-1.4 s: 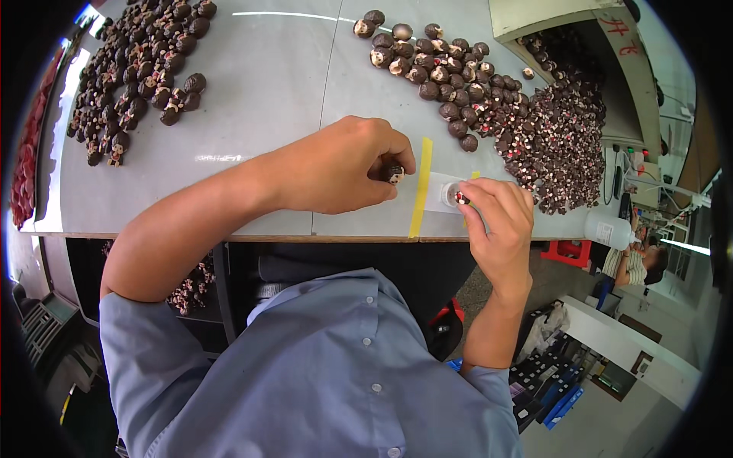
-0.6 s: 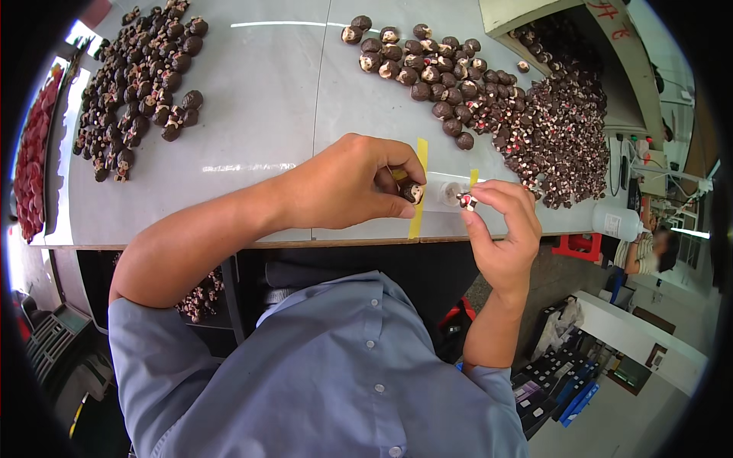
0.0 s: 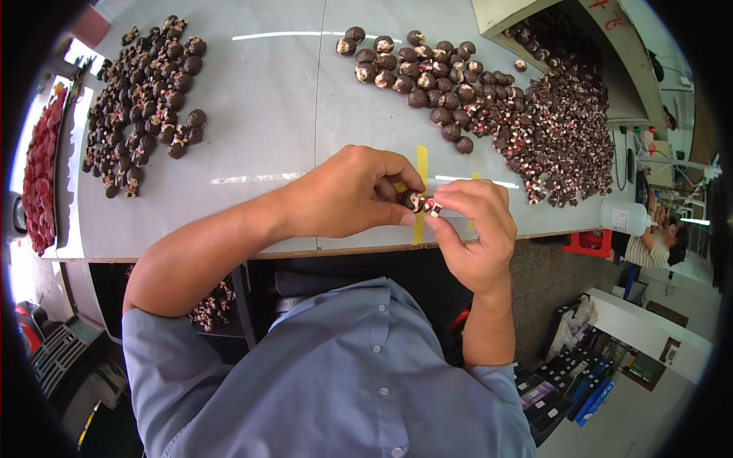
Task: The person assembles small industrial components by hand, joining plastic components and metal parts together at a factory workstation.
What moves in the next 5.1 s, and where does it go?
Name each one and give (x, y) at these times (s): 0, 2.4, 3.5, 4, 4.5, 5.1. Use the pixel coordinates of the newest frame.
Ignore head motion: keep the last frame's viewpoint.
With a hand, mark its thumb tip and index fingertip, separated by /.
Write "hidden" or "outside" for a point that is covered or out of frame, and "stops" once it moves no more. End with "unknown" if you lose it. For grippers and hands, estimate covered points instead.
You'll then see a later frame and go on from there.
brown doll head: (413, 202) (245, 92) stops
small doll body: (431, 206) (249, 78) stops
brown doll head: hidden (383, 131) (403, 177) (406, 184) (413, 195) (421, 199)
small doll body: hidden (488, 177) (469, 204) (462, 202) (470, 204) (445, 205)
left hand: (406, 220)/(414, 192) (368, 137)/(384, 120) (406, 192)/(417, 167) (401, 201)/(418, 175) (415, 216)/(420, 187) (416, 217)/(421, 188)
right hand: (431, 215)/(440, 199) (491, 185)/(488, 168) (474, 212)/(475, 193) (468, 210)/(466, 192) (476, 213)/(477, 193) (441, 214)/(455, 195)

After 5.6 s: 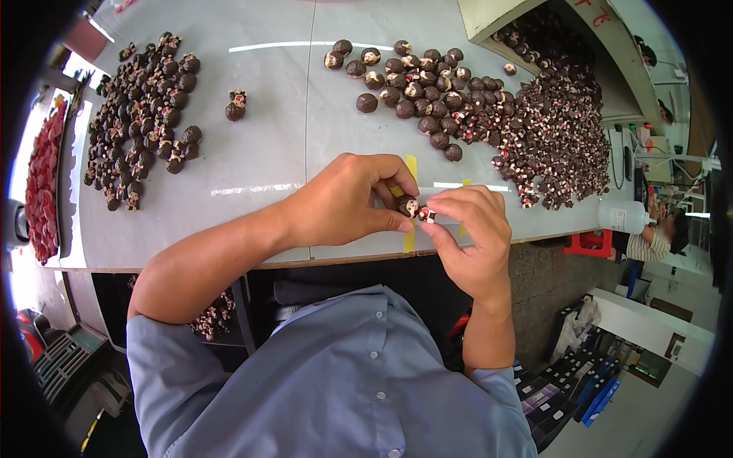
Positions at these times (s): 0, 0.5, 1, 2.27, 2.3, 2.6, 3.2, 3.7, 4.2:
brown doll head: (409, 206) (387, 215) (305, 115) hidden hidden hidden (217, 105) stops
small doll body: (426, 214) (387, 201) (301, 102) hidden hidden hidden hidden hidden hidden
left hand: (409, 226)/(409, 194) (385, 224)/(384, 188) (310, 117)/(284, 97) (256, 83)/(225, 50) (260, 86)/(231, 51) (276, 131)/(250, 89) (286, 158)/(268, 121) (284, 159)/(268, 125) (286, 154)/(272, 121)
right hand: (426, 225)/(436, 206) (481, 199)/(492, 188) (469, 171)/(496, 135) (509, 126)/(523, 104) (506, 126)/(520, 106) (507, 122)/(521, 97) (522, 103)/(534, 91) (527, 122)/(546, 101) (522, 123)/(542, 105)

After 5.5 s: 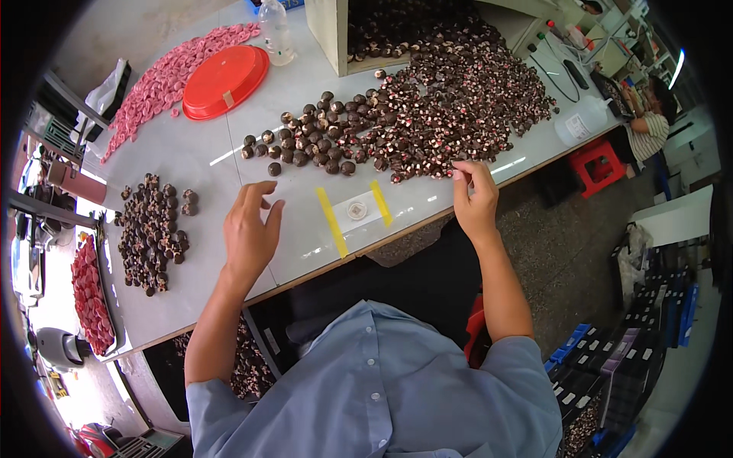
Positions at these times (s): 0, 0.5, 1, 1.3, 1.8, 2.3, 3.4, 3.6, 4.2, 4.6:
brown doll head: (348, 167) (351, 167) (299, 199) (306, 209) (312, 220) (319, 223) (331, 229) (334, 230) (332, 230) (328, 236)
small doll body: (454, 172) (441, 178) (434, 188) (424, 193) (408, 200) (378, 207) (371, 210) (359, 218) (337, 229) (338, 232)
left hand: (282, 204)/(273, 184) (349, 178)/(349, 161) (298, 191)/(305, 190) (305, 201)/(316, 202) (321, 230)/(322, 213) (325, 235)/(327, 214) (339, 242)/(338, 222) (340, 244)/(340, 224) (340, 244)/(338, 225) (343, 250)/(339, 217)
right hand: (458, 171)/(457, 162) (444, 187)/(446, 173) (442, 197)/(433, 179) (439, 203)/(426, 190) (417, 209)/(408, 189) (398, 210)/(382, 196) (393, 214)/(378, 199) (377, 225)/(367, 207) (354, 234)/(345, 218) (351, 241)/(346, 221)

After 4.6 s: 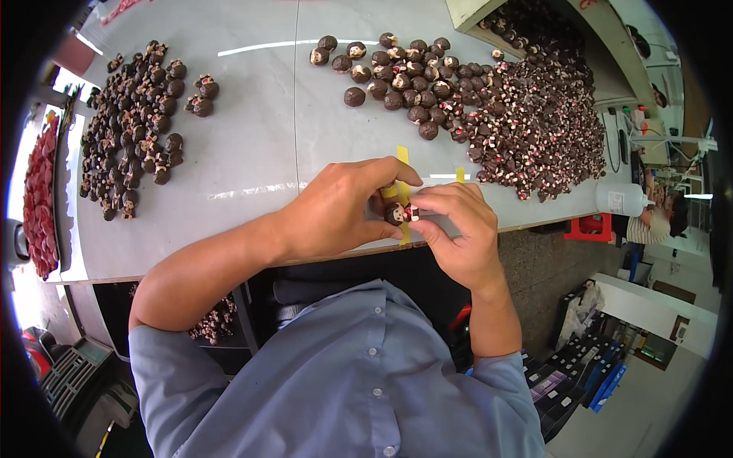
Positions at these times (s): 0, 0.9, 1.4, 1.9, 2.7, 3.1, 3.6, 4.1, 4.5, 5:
brown doll head: (395, 213) (248, 127) (235, 123) stops
small doll body: (411, 213) (247, 112) (233, 109) stops
brown doll head: (354, 96) (354, 96) (349, 93) (376, 158) (372, 179) (379, 183) (396, 193) (401, 202) (400, 202) (395, 214)
small doll body: hidden (486, 188) (483, 192) (491, 197) (447, 200) (447, 200) (458, 201) (437, 205) (418, 209) (410, 204)
left hand: (401, 232)/(411, 192) (256, 133)/(229, 107) (345, 105)/(337, 74) (370, 145)/(377, 146) (380, 193)/(383, 169) (378, 198)/(390, 171) (397, 210)/(397, 184) (403, 222)/(403, 196) (399, 221)/(403, 194) (400, 242)/(414, 193)
right hand: (410, 223)/(420, 201) (482, 189)/(487, 181) (474, 199)/(483, 189) (478, 202)/(484, 186) (457, 207)/(454, 188) (456, 207)/(451, 188) (461, 210)/(467, 191) unknown

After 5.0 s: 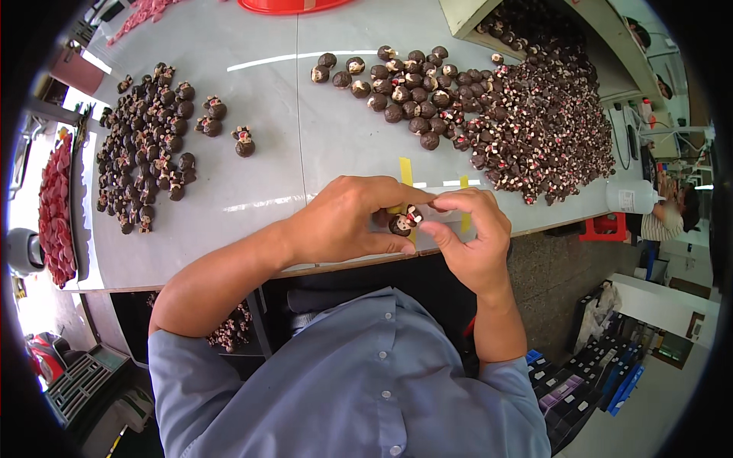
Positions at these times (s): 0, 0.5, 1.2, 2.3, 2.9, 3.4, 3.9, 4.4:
brown doll head: (400, 224) (367, 191) hidden (232, 148) stops
small doll body: (413, 214) (366, 177) hidden (221, 144) stops
brown doll head: hidden hidden hidden (382, 179) (391, 197) (394, 206) (403, 211) (406, 213)
small doll body: hidden (500, 183) (473, 166) (482, 195) (458, 206) (450, 207) (461, 209) (430, 215)
left hand: (406, 251)/(419, 203) (369, 195)/(352, 171) (311, 120)/(303, 88) (385, 196)/(389, 173) (394, 214)/(399, 189) (395, 221)/(401, 195) (406, 229)/(408, 199) (407, 232)/(410, 202)
right hand: (422, 224)/(437, 203) (498, 191)/(502, 180) (468, 174)/(471, 155) (472, 204)/(477, 185) (467, 214)/(461, 193) (461, 213)/(453, 195) (471, 218)/(471, 197) (437, 224)/(440, 206)

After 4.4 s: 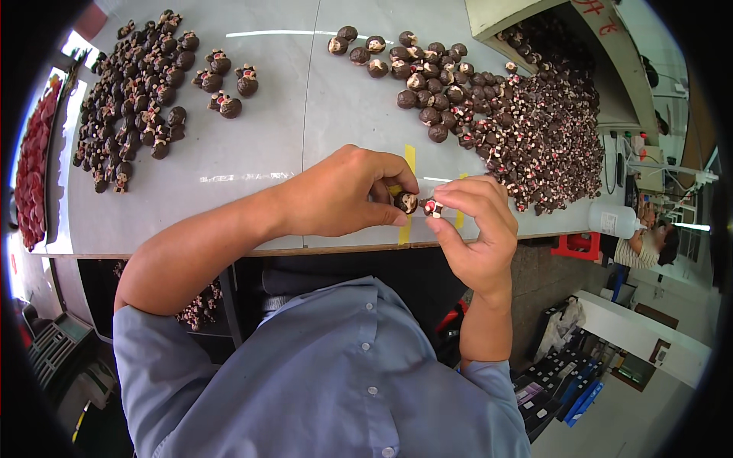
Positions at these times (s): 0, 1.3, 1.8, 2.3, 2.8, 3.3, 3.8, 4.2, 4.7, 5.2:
brown doll head: (405, 202) (362, 167) (252, 106) stops
small doll body: (432, 207) (364, 153) (253, 92) stops
brown doll head: (438, 133) (438, 133) (438, 133) (434, 130) (450, 121) (391, 147) (389, 170) (394, 180) (393, 183) (403, 200)
small doll body: hidden (506, 187) (473, 183) (466, 176) (486, 179) (465, 196) (452, 201) (452, 202) (460, 201) (435, 210)
left hand: (402, 222)/(408, 191) (364, 175)/(354, 146) (266, 108)/(251, 65) (414, 137)/(433, 121) (415, 140)/(425, 134) (390, 139)/(395, 136) (400, 150)/(401, 165) (396, 204)/(403, 177) (395, 202)/(397, 176) (400, 221)/(404, 192)
right hand: (434, 217)/(441, 199) (506, 194)/(511, 182) (474, 189)/(486, 175) (464, 185)/(469, 169) (480, 183)/(488, 163) (461, 205)/(469, 181) (456, 210)/(460, 192) (457, 208)/(457, 191) (463, 211)/(469, 191) (432, 218)/(448, 201)

